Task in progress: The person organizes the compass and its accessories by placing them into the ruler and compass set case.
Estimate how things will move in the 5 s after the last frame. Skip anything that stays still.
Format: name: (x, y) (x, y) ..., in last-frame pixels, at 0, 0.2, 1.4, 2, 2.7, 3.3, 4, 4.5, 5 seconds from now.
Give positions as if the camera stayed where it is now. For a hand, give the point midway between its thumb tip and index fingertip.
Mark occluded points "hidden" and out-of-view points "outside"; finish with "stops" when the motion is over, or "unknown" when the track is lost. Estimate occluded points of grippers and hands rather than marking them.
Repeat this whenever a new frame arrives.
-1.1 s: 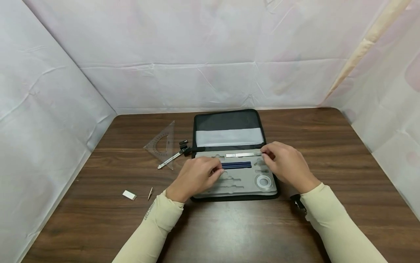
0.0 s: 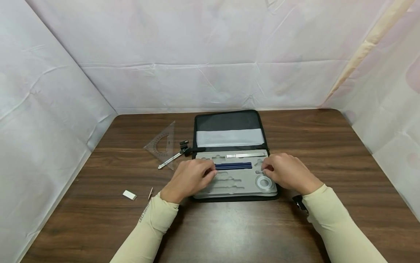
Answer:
black angled compass pen adapter: hidden hidden (177, 185) (213, 172) (237, 171) (259, 169) (260, 164) stops
left hand: (214, 174) (212, 174) (173, 188) (215, 174) (228, 183) (219, 176) (216, 176) stops
right hand: (263, 173) (264, 174) (265, 173) (246, 173) (232, 184) (261, 170) (264, 163) (263, 164) (267, 169)

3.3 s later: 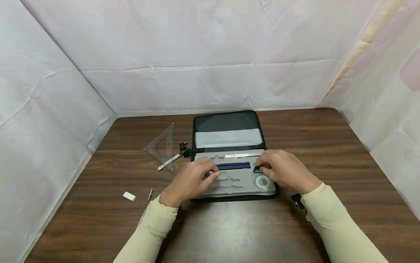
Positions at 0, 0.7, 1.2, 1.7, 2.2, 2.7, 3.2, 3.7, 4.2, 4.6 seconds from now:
silver compass with black head: (164, 208) (164, 208) (164, 208) (164, 208) (164, 208) (164, 208) (159, 214) (162, 215) (192, 190) (210, 177)
left hand: (218, 175) (215, 175) (215, 175) (213, 175) (204, 172) (168, 193) (169, 202) (167, 196) (183, 171) (197, 159)
right hand: (259, 169) (262, 162) (261, 163) (265, 168) (263, 167) (261, 164) (260, 165) (260, 165) (257, 165) (244, 171)

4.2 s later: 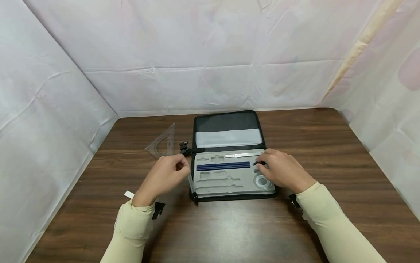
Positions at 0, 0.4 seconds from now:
silver compass with black head: (192, 188) (209, 175)
left hand: (183, 171) (197, 158)
right hand: (257, 165) (244, 170)

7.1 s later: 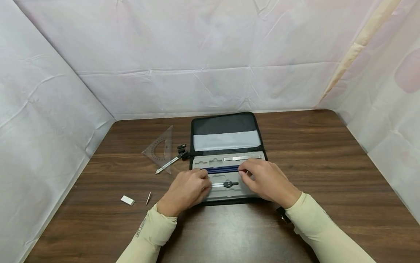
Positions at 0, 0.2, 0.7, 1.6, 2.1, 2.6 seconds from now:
small silver pointed compass nib: (148, 198) (148, 198) (148, 198) hidden hidden (198, 163)
left hand: (205, 189) (206, 192) (200, 185) (150, 195) (174, 177) (193, 165)

